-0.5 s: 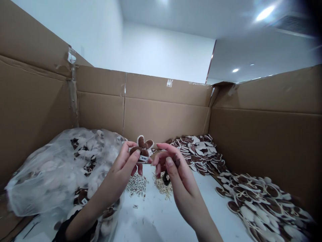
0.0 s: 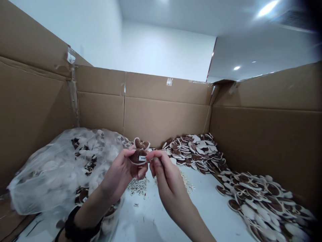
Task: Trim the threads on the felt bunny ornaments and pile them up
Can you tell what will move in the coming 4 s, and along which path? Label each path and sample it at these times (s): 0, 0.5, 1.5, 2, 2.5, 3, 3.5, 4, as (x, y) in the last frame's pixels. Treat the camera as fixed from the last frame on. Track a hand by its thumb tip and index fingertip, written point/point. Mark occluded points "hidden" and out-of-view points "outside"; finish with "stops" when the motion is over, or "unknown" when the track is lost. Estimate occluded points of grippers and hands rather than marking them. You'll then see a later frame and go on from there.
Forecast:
brown and white felt bunny ornament: (140, 153) (137, 152) (140, 158) (140, 158) (142, 161) (145, 162) (143, 164) (143, 159)
black thread snips: (162, 171) (159, 166) (148, 164) (148, 163) (154, 166) (152, 167) (152, 167) (163, 164)
left hand: (138, 150)/(144, 155) (143, 149)/(142, 162) (138, 147)/(146, 150) (140, 148)/(147, 154) (141, 155)/(145, 158) (145, 157)/(149, 165) (143, 160)/(150, 165) (137, 153)/(147, 156)
right hand: (156, 158)/(147, 161) (158, 168)/(153, 172) (150, 174)/(142, 163) (152, 173)/(144, 168) (150, 167)/(150, 170) (155, 157)/(154, 161) (152, 157)/(153, 156) (147, 163)/(150, 159)

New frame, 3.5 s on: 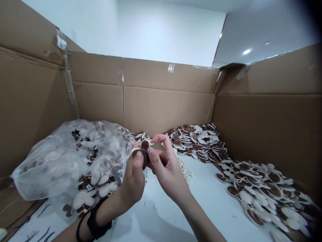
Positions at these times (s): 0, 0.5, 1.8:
black thread snips: (149, 156) (161, 153) (169, 171)
left hand: (141, 149)/(149, 154) (134, 143)/(145, 145) (137, 156)/(124, 164)
right hand: (150, 147)/(151, 145) (144, 153)/(148, 148) (148, 167)/(152, 164)

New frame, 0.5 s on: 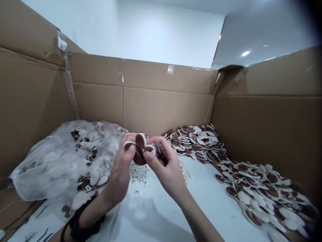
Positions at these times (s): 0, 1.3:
brown and white felt bunny ornament: (139, 149) (136, 156)
black thread snips: (160, 154) (167, 171)
left hand: (133, 143)/(143, 146) (136, 156)/(123, 164)
right hand: (143, 153)/(147, 149) (147, 167)/(150, 164)

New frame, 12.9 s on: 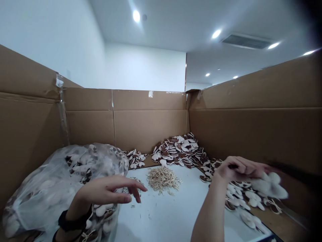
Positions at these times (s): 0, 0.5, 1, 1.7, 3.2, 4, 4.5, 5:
brown and white felt bunny ornament: (268, 185) (161, 151) (141, 151) (141, 152) (131, 170) (138, 150) (134, 150) (132, 150)
black thread snips: (233, 167) (172, 142) (160, 149) hidden (153, 165) hidden hidden (139, 192)
cream string bow: hidden (161, 147) (143, 149) hidden (142, 169) hidden hidden hidden
left hand: (133, 201)/(148, 193) (144, 162)/(149, 161) (141, 153)/(144, 157) (142, 155)/(140, 162) (126, 164)/(124, 178) (141, 153)/(141, 152) (137, 155)/(140, 153) (135, 144)/(136, 153)
right hand: (257, 164)/(237, 162) (161, 140)/(160, 135) (154, 141)/(148, 145) (142, 146)/(148, 154) (147, 153)/(146, 170) (155, 146)/(156, 145) unknown

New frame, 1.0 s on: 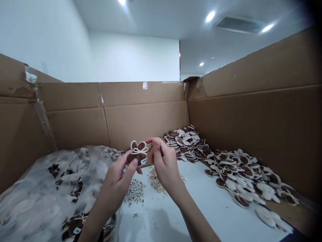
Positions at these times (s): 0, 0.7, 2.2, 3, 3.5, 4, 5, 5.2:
brown and white felt bunny ornament: (137, 155) (138, 155) (122, 190) (133, 153) (127, 155) (124, 156) (127, 157) (125, 160)
black thread snips: (161, 151) hidden (154, 179) hidden hidden (136, 232) (133, 159) (130, 163)
cream string bow: (139, 151) hidden (138, 186) hidden hidden hidden hidden hidden
left hand: (137, 158)/(141, 162) (139, 159)/(137, 168) (114, 182)/(113, 202) (137, 157)/(137, 156) (132, 161)/(135, 158) (127, 147)/(131, 158) (122, 155)/(132, 150) (119, 156)/(129, 153)
right hand: (153, 140)/(145, 146) (138, 148)/(147, 157) (145, 162)/(145, 185) (154, 145)/(155, 143) unknown

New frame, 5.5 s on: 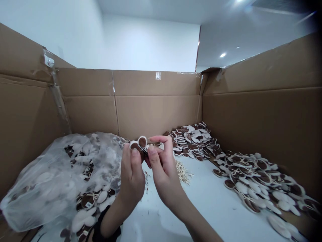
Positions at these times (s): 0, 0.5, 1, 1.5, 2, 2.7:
brown and white felt bunny ornament: (139, 149) (137, 149) (137, 150) (140, 153) (148, 147) (148, 142)
black thread snips: (146, 154) (143, 154) (154, 150) (165, 156) (181, 150) (175, 150)
left hand: (134, 146)/(143, 145) (132, 147)/(141, 143) (128, 144)/(139, 143) (131, 147)/(132, 161) (138, 161)/(144, 153) (149, 157)/(142, 152)
right hand: (150, 146)/(149, 146) (145, 146)/(150, 143) (138, 149)/(145, 148) (148, 148)/(155, 156) (158, 147)/(158, 144) (156, 143)/(155, 145)

